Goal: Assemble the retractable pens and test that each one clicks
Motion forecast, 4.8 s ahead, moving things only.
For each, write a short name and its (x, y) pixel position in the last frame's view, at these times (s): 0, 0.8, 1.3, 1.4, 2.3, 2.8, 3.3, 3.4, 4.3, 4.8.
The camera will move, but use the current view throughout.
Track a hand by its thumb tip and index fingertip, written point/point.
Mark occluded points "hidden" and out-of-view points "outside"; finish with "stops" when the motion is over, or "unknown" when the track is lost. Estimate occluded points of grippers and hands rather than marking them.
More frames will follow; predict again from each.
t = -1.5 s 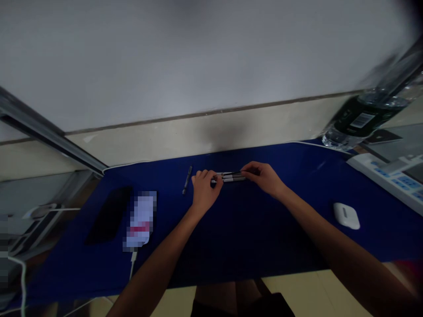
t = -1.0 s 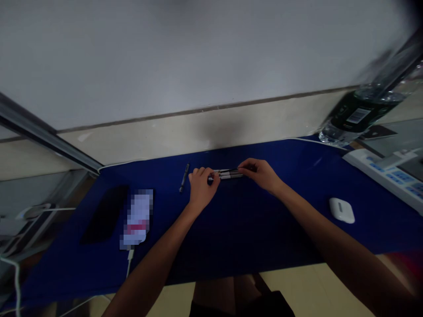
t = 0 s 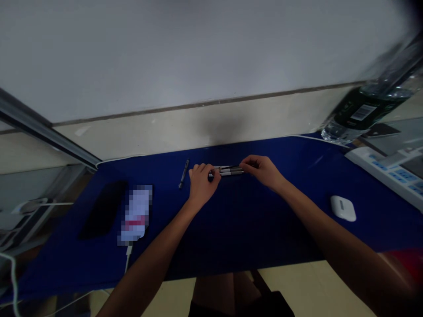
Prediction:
right hand: (240, 165)/(241, 168) (239, 165)/(241, 171) (239, 165)/(241, 170) (240, 163)/(243, 174) (240, 166)/(238, 166) (240, 163)/(241, 171) (240, 164)/(242, 171) (241, 163)/(246, 175) (240, 166)/(239, 165) (242, 161)/(246, 177)

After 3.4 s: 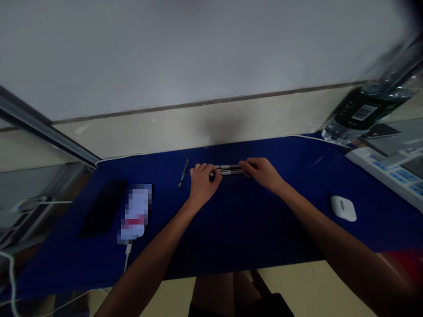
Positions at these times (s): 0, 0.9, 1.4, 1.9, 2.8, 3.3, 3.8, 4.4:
right hand: (241, 162)/(246, 174) (240, 165)/(239, 165) (242, 160)/(246, 176) (240, 164)/(240, 164) (240, 166)/(239, 165) (242, 161)/(244, 172) (241, 165)/(240, 165) (241, 162)/(242, 169)

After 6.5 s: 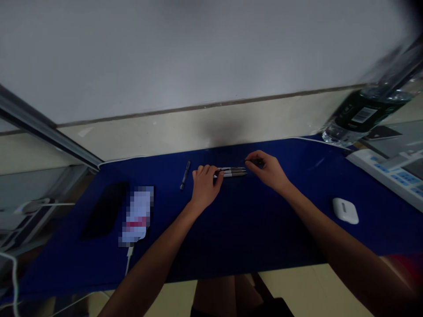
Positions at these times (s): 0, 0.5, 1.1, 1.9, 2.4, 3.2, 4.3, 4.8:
left hand: (223, 172)/(219, 174) (223, 172)/(219, 174) (228, 177)/(226, 174) (231, 180)/(232, 173) (229, 177)/(230, 172) (230, 178)/(226, 174) (229, 176)/(224, 176) (225, 176)/(222, 171)
right hand: (248, 162)/(247, 160) (242, 167)/(241, 164) (235, 176)/(232, 172) (235, 172)/(231, 172) (237, 171)/(239, 181) (237, 173)/(239, 178) (237, 173)/(243, 180) (243, 164)/(250, 175)

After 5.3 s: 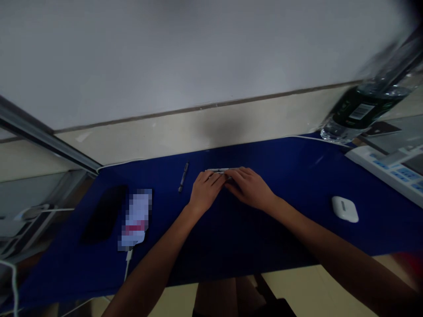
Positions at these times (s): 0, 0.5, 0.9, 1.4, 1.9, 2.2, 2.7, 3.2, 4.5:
dark retractable pen: (228, 175) (267, 152) (262, 153) (263, 151) (265, 158) (267, 162) (265, 164) (264, 165) (262, 170)
left hand: (225, 182)/(227, 178) (218, 176)/(224, 170) (220, 175)/(217, 186) (200, 180)/(212, 170) (209, 186)/(218, 189) (210, 187)/(218, 190) (211, 187)/(219, 191) (213, 188)/(222, 191) (216, 190)/(221, 196)
right hand: (229, 184)/(225, 176) (275, 142)/(260, 158) (268, 144)/(258, 151) (268, 143)/(256, 148) (279, 140)/(266, 157) (279, 142)/(278, 164) (277, 146)/(277, 165) (277, 148)/(277, 166) (273, 149)/(275, 167)

